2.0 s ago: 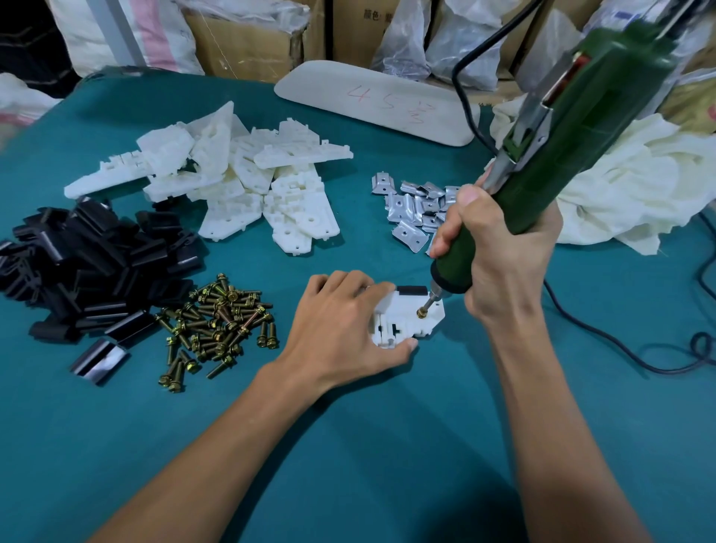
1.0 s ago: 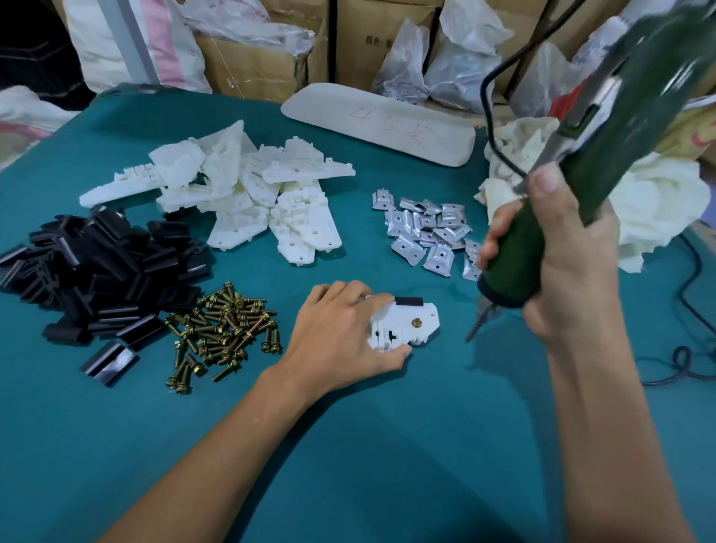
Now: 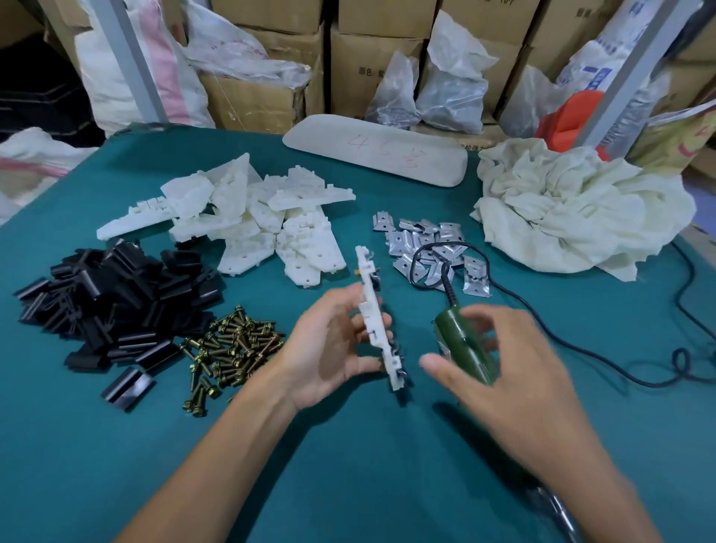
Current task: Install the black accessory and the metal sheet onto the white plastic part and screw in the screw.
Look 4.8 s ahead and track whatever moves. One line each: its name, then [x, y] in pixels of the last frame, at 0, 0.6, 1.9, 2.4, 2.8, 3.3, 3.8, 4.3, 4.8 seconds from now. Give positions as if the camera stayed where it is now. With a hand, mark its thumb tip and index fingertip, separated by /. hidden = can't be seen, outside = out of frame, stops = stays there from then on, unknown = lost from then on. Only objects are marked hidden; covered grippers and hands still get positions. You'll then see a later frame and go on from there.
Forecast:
green electric screwdriver: [487, 386] [496, 394] [563, 366] [583, 374] stops
white plastic plate with black clips and screws: [378, 319] [625, 304] [633, 304] stops
white plastic plate: [314, 240] [314, 240] [315, 235] [326, 229] [367, 346] [368, 380] [366, 381] [366, 381] [374, 378]
black plastic clip: hidden hidden hidden hidden hidden hidden hidden [387, 311] [404, 314]
left hand: [372, 287]/[389, 307] [392, 310]/[390, 315] [335, 261]/[322, 236] [272, 149]/[286, 201] [376, 245]/[364, 291] [320, 288]/[324, 285] [204, 258]/[187, 273] [381, 300]/[371, 321] [394, 350]/[342, 338]
right hand: [425, 362]/[457, 319] [633, 292]/[628, 305] [546, 402]/[554, 319] [495, 325]/[503, 289] [378, 317]/[376, 282] [375, 340]/[383, 305] [379, 329]/[383, 309] [380, 315]/[380, 288] [409, 309]/[405, 301]

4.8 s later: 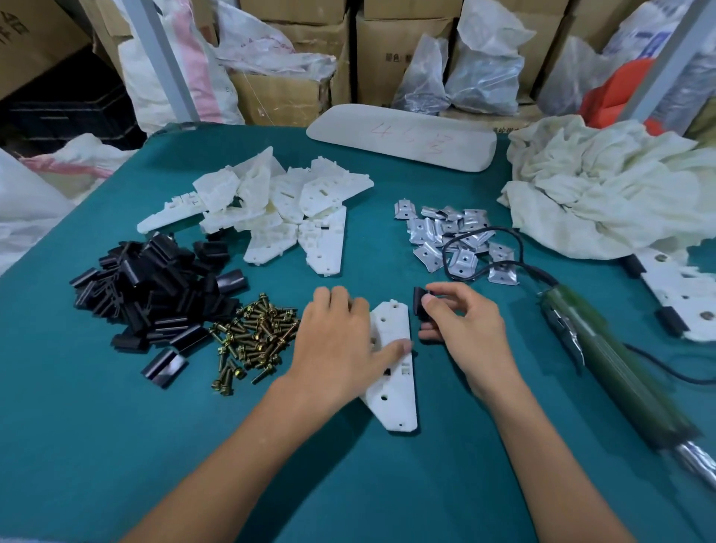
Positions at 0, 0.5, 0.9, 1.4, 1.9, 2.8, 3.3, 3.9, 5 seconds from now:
white plastic plate: [390, 365] [398, 350] [401, 352] [403, 352] [401, 360] [381, 320] [403, 348] [405, 365] [405, 365]
black plastic clip: [423, 302] [428, 310] [414, 305] [411, 307] [400, 296] [381, 277] [413, 302] [426, 321] [426, 321]
black plastic clip: hidden [329, 303] [329, 303] [329, 303] [323, 285] [417, 346] [429, 386] [437, 398] [437, 398]
left hand: [411, 338]/[360, 325] [397, 312]/[384, 303] [399, 312]/[384, 306] [405, 313]/[382, 305] [405, 317]/[385, 282] [374, 290]/[351, 285] [405, 314]/[385, 291] [408, 251]/[438, 232] [390, 325]/[394, 296]
right hand: [428, 297]/[423, 290] [427, 307]/[408, 296] [419, 301]/[419, 287] [410, 292]/[414, 277] [324, 285]/[310, 276] [419, 338]/[414, 333] [426, 310]/[428, 329] [459, 296]/[462, 327] [451, 307]/[438, 310]

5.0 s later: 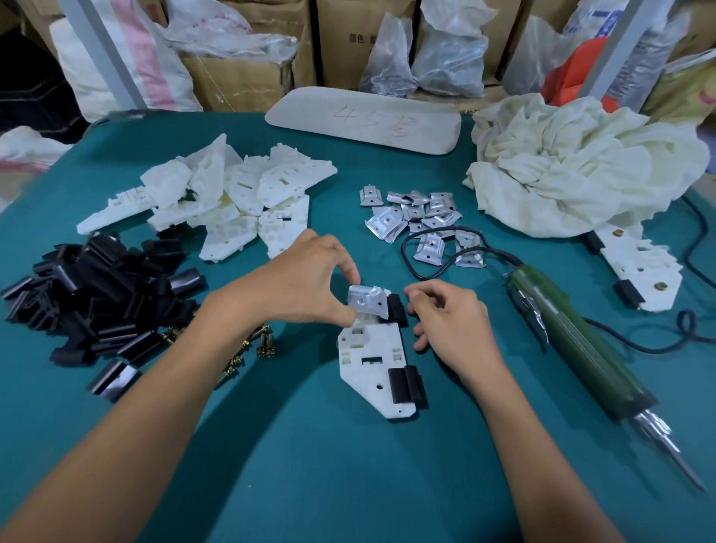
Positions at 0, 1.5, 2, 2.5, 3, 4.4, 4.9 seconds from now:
white plastic plate: [375, 356] [365, 342] [363, 344] [366, 350] [369, 348] [378, 344] [364, 295]
black plastic clip: [396, 310] [399, 291] [400, 289] [395, 302] [400, 302] [395, 303] [389, 249]
black plastic clip: [406, 385] [386, 383] [385, 385] [395, 380] [397, 378] [403, 375] [399, 328]
small silver metal sheet: [368, 301] [377, 292] [376, 291] [374, 300] [375, 297] [373, 295] [366, 246]
small silver metal sheet: hidden hidden hidden hidden [367, 251] [376, 374] [371, 326]
left hand: [356, 316]/[359, 286] [364, 299]/[370, 313] [360, 290]/[363, 318] [361, 237]/[355, 230] [373, 220]/[344, 209] [387, 396]/[399, 320] [378, 350]/[367, 299]
right hand: [419, 294]/[405, 297] [392, 295]/[397, 280] [391, 295]/[397, 281] [394, 284]/[402, 282] [405, 280]/[412, 276] [405, 368]/[400, 365] [391, 323]/[399, 308]

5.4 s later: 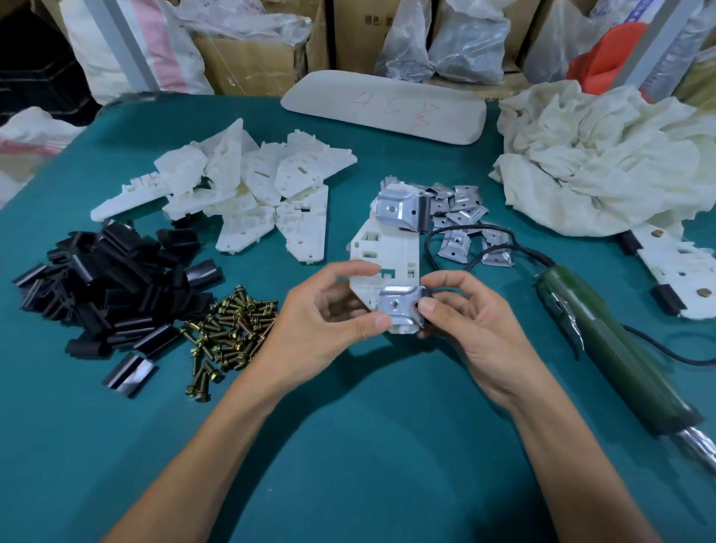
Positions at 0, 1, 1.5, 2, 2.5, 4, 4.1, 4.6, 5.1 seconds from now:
white plastic plate: [387, 260] [402, 311] [406, 354] stops
black plastic clip: [423, 213] [383, 335] [366, 388] stops
black plastic clip: [426, 305] [442, 329] [457, 377] stops
small silver metal sheet: [401, 307] [447, 308] hidden hidden hidden hidden hidden hidden hidden
left hand: [391, 322]/[382, 272] [374, 318]/[371, 296] [373, 304]/[371, 311] [255, 303]/[254, 295] [232, 273]/[236, 280] [350, 348]/[355, 358] [356, 344]/[359, 350] [374, 352]/[371, 345] [367, 362]/[369, 328]
right hand: [421, 302]/[420, 283] [451, 301]/[433, 296] [462, 285]/[456, 281] [265, 299]/[274, 302] [262, 301]/[263, 307] [458, 344]/[450, 339] [454, 342]/[442, 337] [433, 346]/[442, 341] [445, 345]/[440, 337]

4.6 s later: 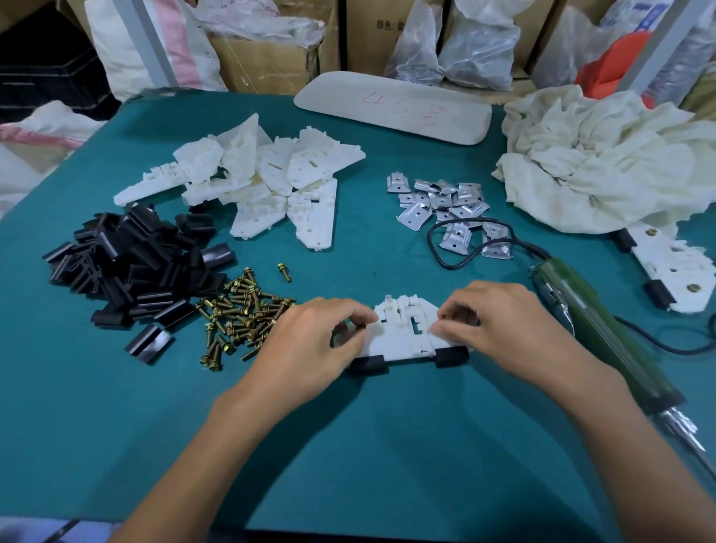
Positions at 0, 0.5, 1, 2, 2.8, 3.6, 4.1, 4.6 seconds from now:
green electric screwdriver: [609, 336] [609, 336] [609, 336] [619, 241] [580, 164] [540, 164] [544, 158] [598, 149]
white plastic plate: [403, 331] [401, 332] [404, 331] [410, 326] [409, 325] [407, 325] [409, 323] [383, 336]
black plastic clip: [368, 365] [368, 364] [368, 364] hidden hidden hidden hidden [426, 312]
black plastic clip: [451, 356] [452, 357] [450, 356] [448, 353] [446, 351] [446, 352] [447, 351] [378, 373]
brass screw: [360, 326] [360, 331] [356, 328] hidden hidden hidden hidden [401, 293]
left hand: [376, 329]/[373, 323] [369, 338]/[372, 307] [366, 329]/[373, 293] [422, 363]/[401, 285] [420, 360]/[404, 284] [420, 359]/[405, 283] [421, 360]/[406, 284] [420, 315]/[379, 280]
right hand: [432, 327]/[440, 324] [443, 326]/[438, 319] [495, 309]/[493, 282] [681, 206]/[571, 215] [491, 176]/[497, 196] [453, 198]/[470, 212] [452, 179]/[469, 206] [548, 123]/[537, 170]

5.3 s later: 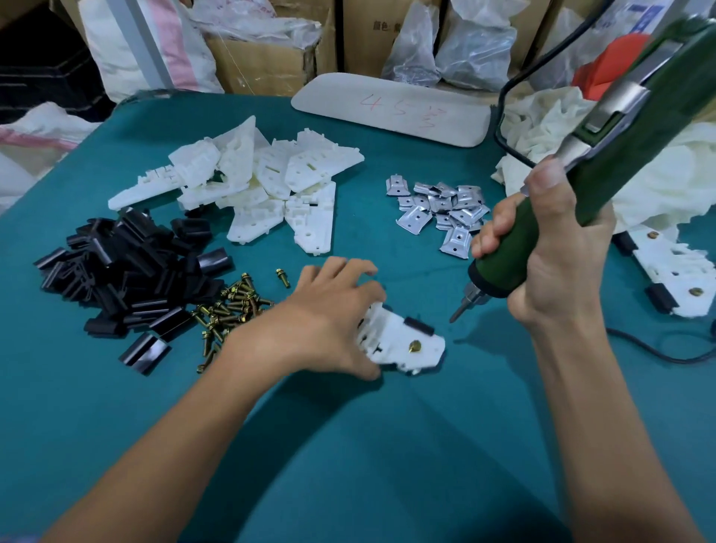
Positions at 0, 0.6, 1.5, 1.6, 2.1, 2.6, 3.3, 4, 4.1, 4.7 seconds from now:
green electric screwdriver: [593, 162] [591, 163] [549, 160] [546, 162] [536, 165] [576, 238] [549, 361] stops
white plastic plate: [386, 336] [416, 322] [414, 322] [414, 322] [415, 327] [414, 327] [365, 271] [446, 265] [528, 249] [654, 265]
black plastic clip: [418, 326] [438, 298] [435, 296] [435, 296] [438, 304] [440, 303] [372, 223] [402, 230] [477, 209] [607, 242]
black plastic clip: hidden hidden hidden hidden hidden hidden [403, 306] [434, 319] [511, 305] [632, 295]
brass screw: hidden hidden hidden hidden hidden hidden hidden [465, 321] [555, 295] [667, 285]
brass screw: [415, 347] [449, 321] [444, 318] [444, 319] [445, 327] [445, 327] [439, 279] [430, 216] [513, 187] [637, 227]
left hand: [381, 371]/[388, 296] [441, 346]/[408, 297] [439, 343]/[406, 296] [438, 344]/[408, 296] [435, 349]/[412, 299] [436, 354]/[413, 298] [333, 237]/[396, 260] [404, 274]/[418, 263] [405, 273]/[420, 275] [396, 285]/[411, 292]
right hand: [525, 151]/[526, 198] [500, 165]/[509, 197] [464, 190]/[484, 200] [465, 190]/[481, 201] [462, 194]/[483, 205] [544, 225]/[547, 234] [469, 322]/[482, 323] [468, 276]/[474, 251] [568, 233]/[571, 210] [634, 260]/[653, 263]

